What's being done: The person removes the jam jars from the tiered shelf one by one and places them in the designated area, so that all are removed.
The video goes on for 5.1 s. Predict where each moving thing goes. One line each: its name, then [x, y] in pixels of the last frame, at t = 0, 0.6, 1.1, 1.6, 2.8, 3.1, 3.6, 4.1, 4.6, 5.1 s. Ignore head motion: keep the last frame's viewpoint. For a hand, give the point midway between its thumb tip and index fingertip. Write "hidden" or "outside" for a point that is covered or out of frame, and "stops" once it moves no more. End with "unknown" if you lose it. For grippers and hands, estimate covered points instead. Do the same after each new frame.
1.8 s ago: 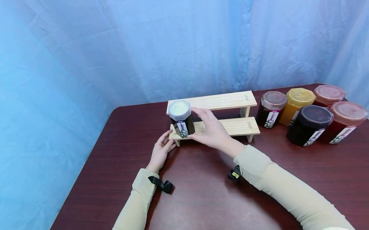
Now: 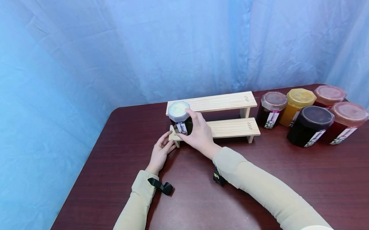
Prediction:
dark jam jar with white lid: [181, 119] [181, 119] [183, 121] [187, 123] [210, 131] [221, 130] [242, 131] [263, 128] [281, 127] [281, 133]
right hand: [185, 122] [185, 121] [187, 124] [192, 125] [215, 132] [227, 131] [249, 131] [270, 128] [288, 125] [287, 127]

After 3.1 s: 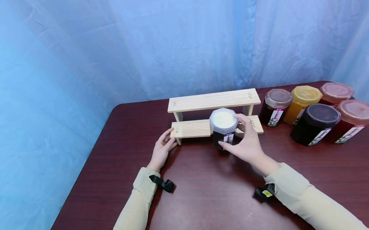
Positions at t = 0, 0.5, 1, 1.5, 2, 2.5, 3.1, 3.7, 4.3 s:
dark jam jar with white lid: [223, 128] [245, 129] [266, 127] [285, 125] [285, 131] [283, 135] [284, 136] [283, 136] [281, 129]
right hand: [230, 129] [252, 129] [273, 127] [292, 123] [291, 126] [289, 129] [288, 132] [291, 134] [291, 127]

